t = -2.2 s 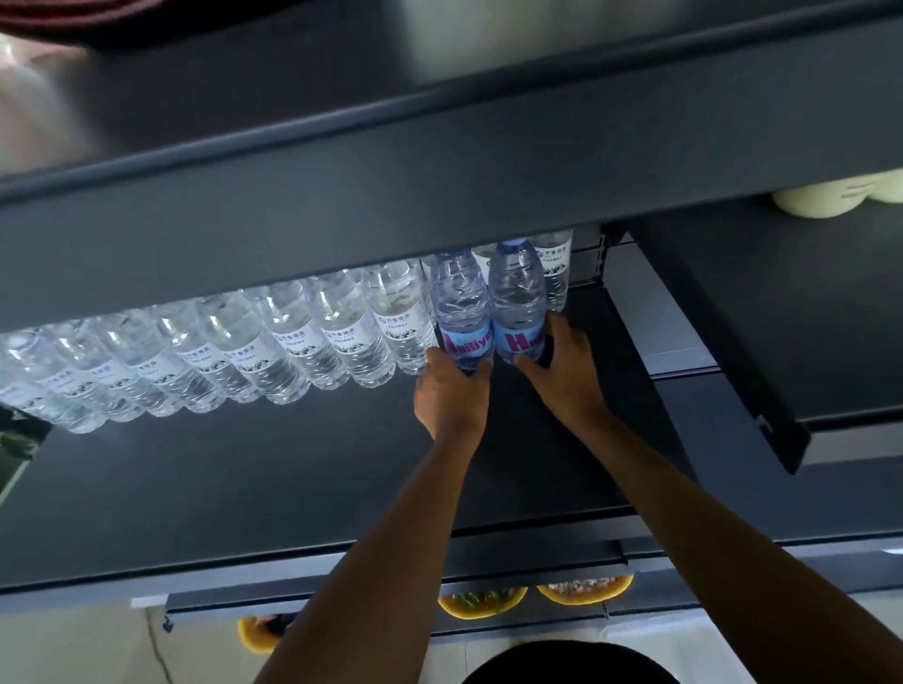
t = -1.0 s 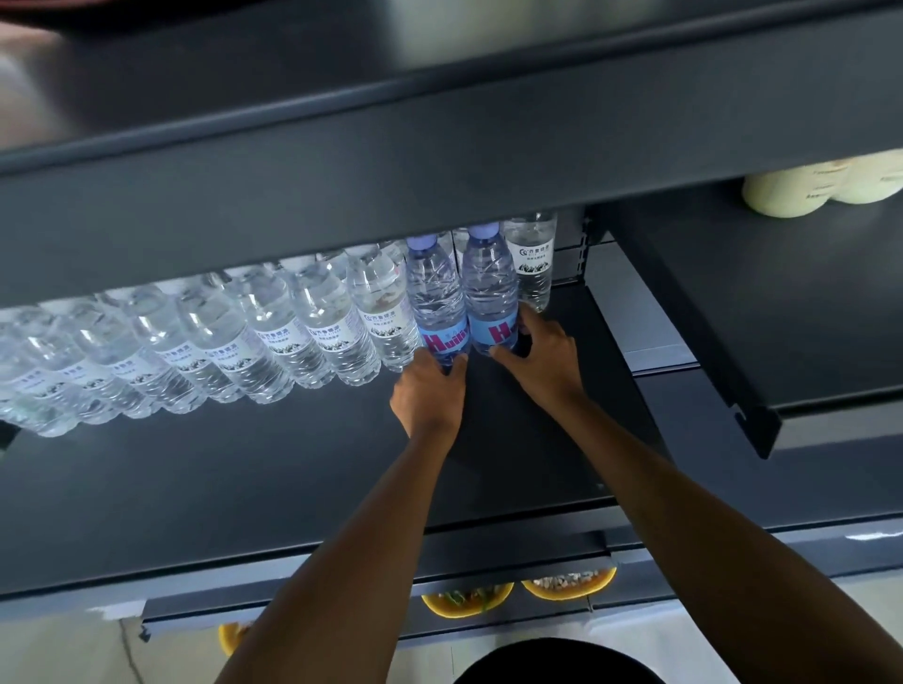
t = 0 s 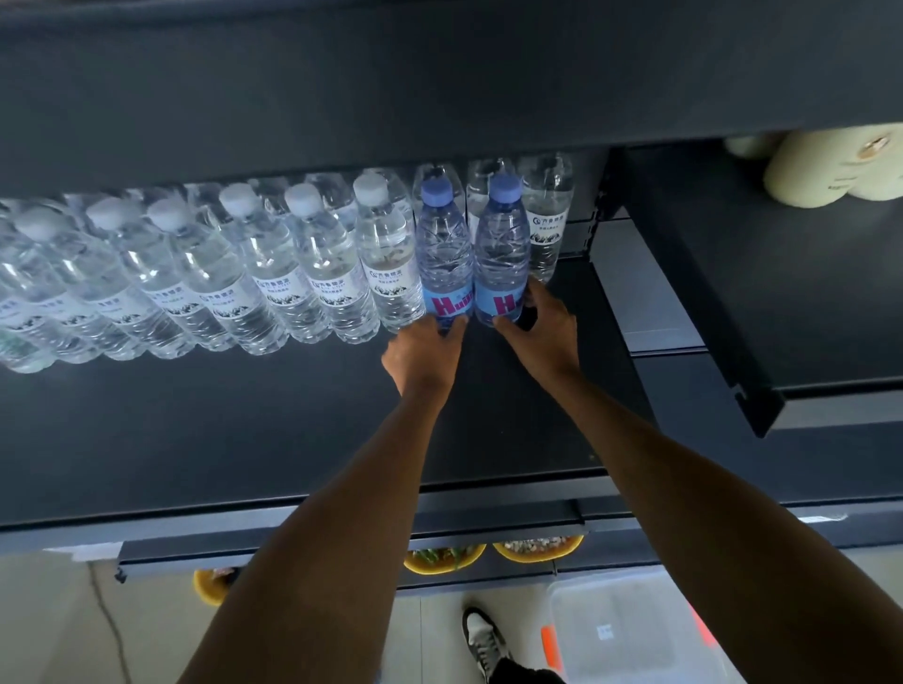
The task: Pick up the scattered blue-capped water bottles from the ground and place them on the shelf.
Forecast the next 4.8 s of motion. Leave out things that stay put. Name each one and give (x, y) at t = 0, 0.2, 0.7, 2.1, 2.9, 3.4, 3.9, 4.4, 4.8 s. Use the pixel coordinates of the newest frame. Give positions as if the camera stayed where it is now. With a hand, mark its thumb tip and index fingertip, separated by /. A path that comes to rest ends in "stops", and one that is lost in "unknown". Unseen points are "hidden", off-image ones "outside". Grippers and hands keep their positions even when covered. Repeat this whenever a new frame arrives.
blue-capped water bottle: (444, 257) (444, 255) (419, 319) stops
blue-capped water bottle: hidden hidden hidden outside outside outside outside (21, 417) (42, 412)
left hand: (458, 314)/(435, 335) (460, 312)/(436, 334) (428, 362)/(410, 386) outside outside outside outside outside (35, 479)/outside
right hand: (495, 318)/(512, 283) (500, 320)/(512, 289) (467, 340)/(530, 285) outside outside outside outside outside (20, 432)/(57, 369)

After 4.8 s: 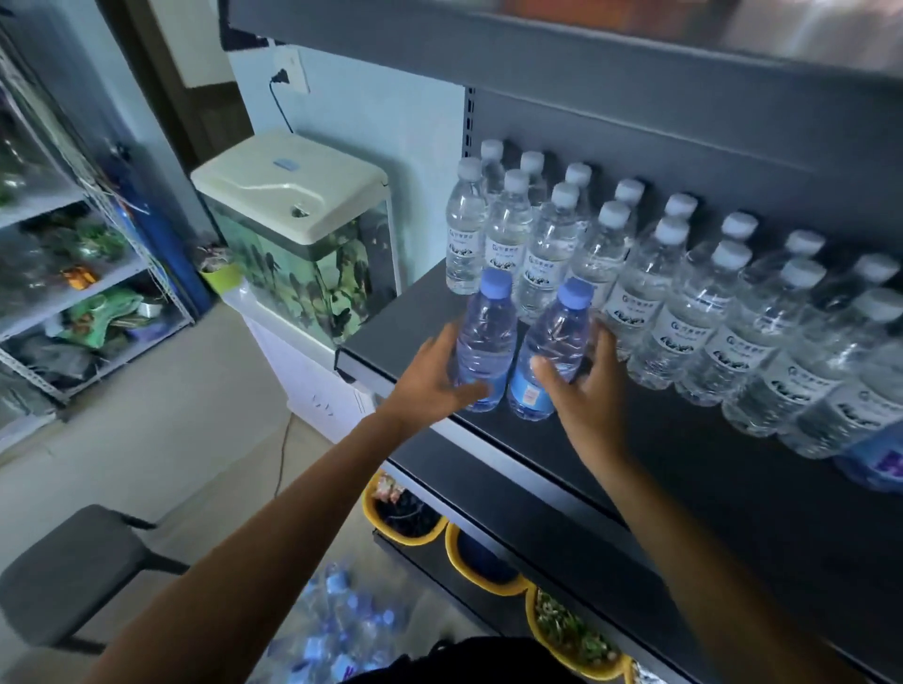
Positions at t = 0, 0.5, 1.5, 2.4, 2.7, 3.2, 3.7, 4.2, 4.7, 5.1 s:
blue-capped water bottle: (485, 341) (497, 324) (504, 319) (504, 321) (502, 321) (501, 318) (479, 294) (444, 251) stops
blue-capped water bottle: (550, 351) (554, 335) (551, 330) (550, 328) (549, 326) (552, 325) (526, 311) (482, 269) (488, 268) (482, 277)
left hand: (492, 388)/(483, 329) (486, 384)/(468, 347) (494, 375)/(464, 348) (500, 378)/(467, 350) (495, 376)/(465, 346) (500, 371)/(464, 344) (479, 341)/(453, 325) (445, 302)/(426, 286) (448, 305)/(426, 278) (433, 344)/(393, 312)
right hand: (537, 358)/(567, 325) (543, 381)/(571, 356) (517, 356)/(556, 329) (554, 361)/(580, 310) (529, 358)/(576, 323) (540, 364)/(581, 322) (501, 367)/(531, 342) (463, 323)/(490, 303) (466, 325)/(499, 304) (462, 335)/(494, 323)

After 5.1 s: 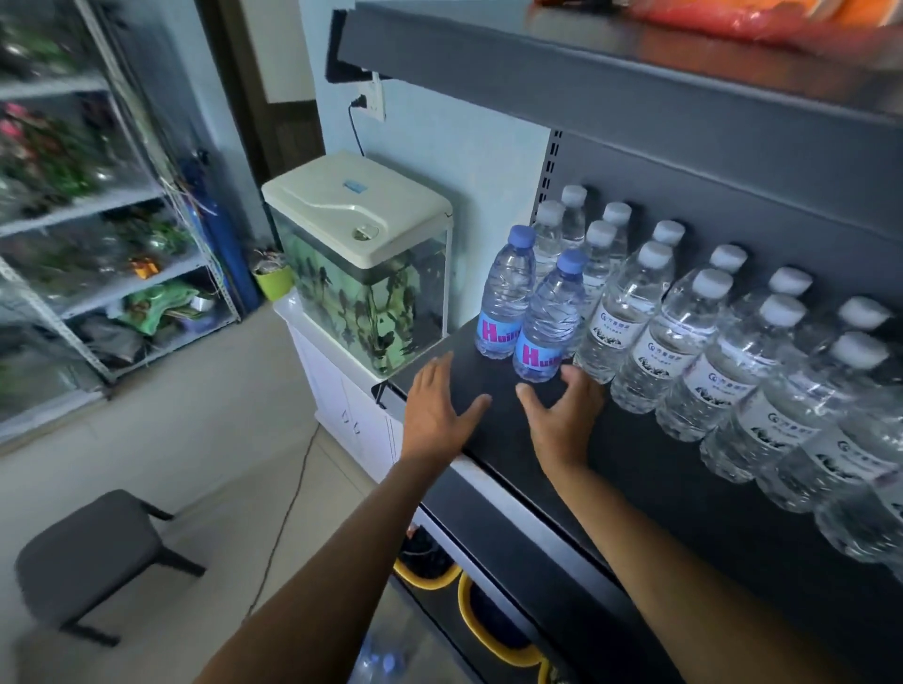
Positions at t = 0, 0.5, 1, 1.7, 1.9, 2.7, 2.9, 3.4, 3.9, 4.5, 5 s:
blue-capped water bottle: hidden hidden outside outside outside (219, 662) (265, 563) (565, 433) (608, 401) (592, 389) (598, 354)
blue-capped water bottle: hidden hidden outside (387, 665) (387, 674) (299, 619) (361, 539) (638, 461) (683, 449) (647, 440) (655, 387)
left hand: (486, 393)/(446, 352) (375, 680)/(333, 659) outside outside outside (243, 638)/(219, 616) (297, 531)/(263, 516) (618, 414)/(556, 373) (638, 419)/(595, 362) (590, 457)/(555, 414) (579, 414)/(552, 384)
right hand: (518, 387)/(553, 377) (421, 638)/(422, 610) outside outside/(391, 650) (386, 683)/(390, 659) (283, 632)/(298, 565) (339, 539)/(360, 467) (636, 432)/(639, 399) (683, 448)/(703, 405) (596, 501)/(643, 463) (607, 442)/(647, 428)

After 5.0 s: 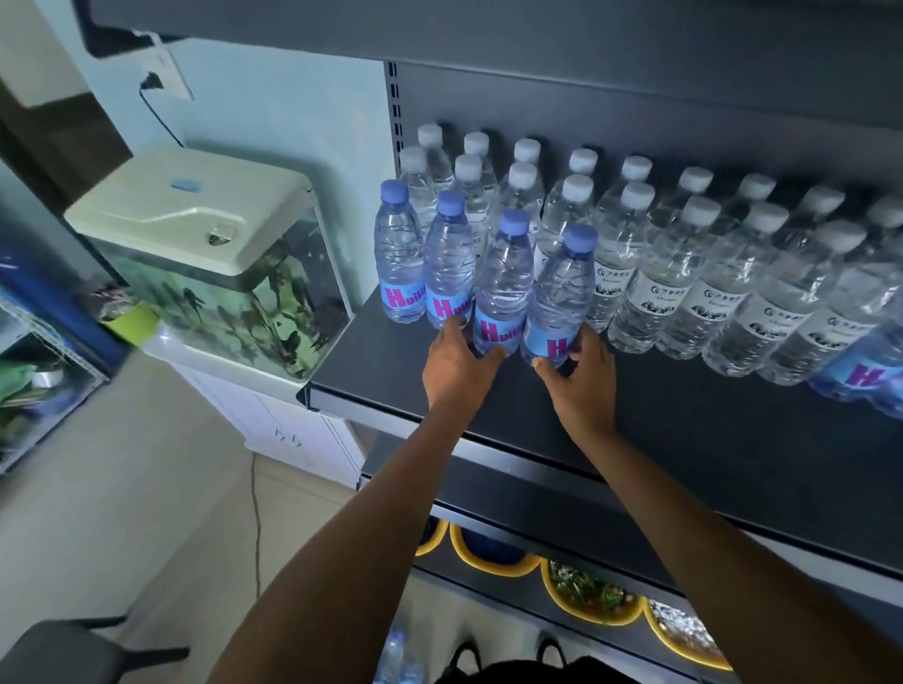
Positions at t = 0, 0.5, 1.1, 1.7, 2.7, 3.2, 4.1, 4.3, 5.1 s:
blue-capped water bottle: (502, 285) (497, 274) (498, 273) (478, 272) stops
blue-capped water bottle: (559, 298) (551, 284) (550, 284) (560, 278) stops
blue-capped water bottle: outside outside outside outside outside outside outside outside (401, 630)
left hand: (504, 346)/(471, 328) (500, 329)/(464, 334) (504, 328)/(464, 333) (468, 405)/(455, 413) outside outside outside outside (425, 654)/(431, 676)
right hand: (535, 361)/(563, 335) (525, 356)/(560, 331) (527, 357)/(561, 328) (528, 380)/(542, 359) (438, 680)/(431, 664) (406, 667)/(394, 661) outside/(403, 683) outside/(410, 683) (422, 627)/(394, 587)

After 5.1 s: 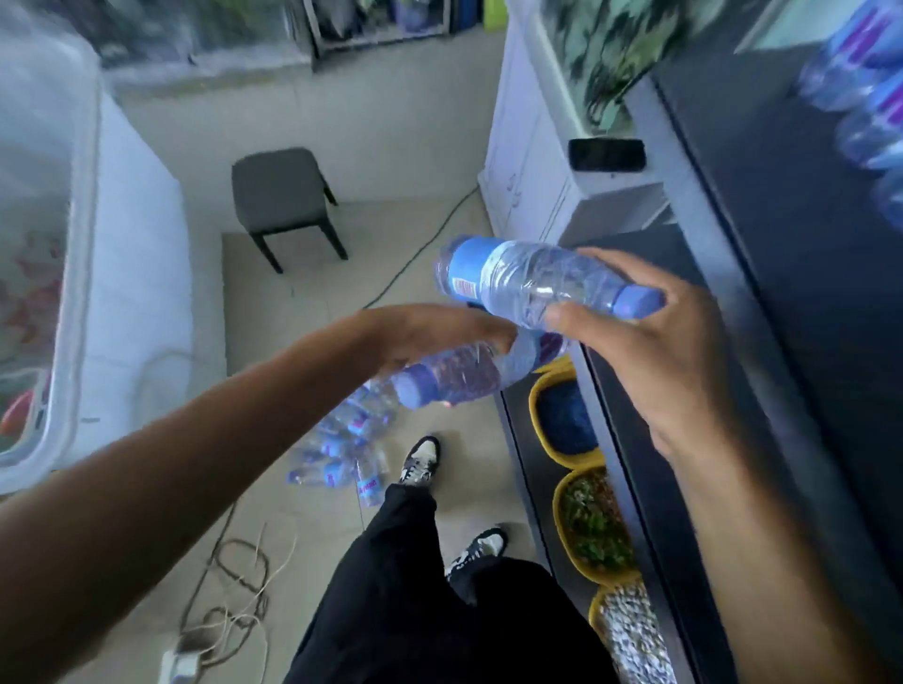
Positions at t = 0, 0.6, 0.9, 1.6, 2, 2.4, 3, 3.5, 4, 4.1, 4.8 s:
blue-capped water bottle: (477, 367) outside outside outside outside outside outside outside outside outside hidden
blue-capped water bottle: (543, 282) outside outside outside outside outside outside outside outside outside hidden
left hand: (508, 352)/(493, 371) outside outside outside outside outside outside outside outside outside (441, 475)/(429, 465)
right hand: (551, 310)/(560, 263) outside outside outside outside outside outside outside outside outside (511, 475)/(523, 445)

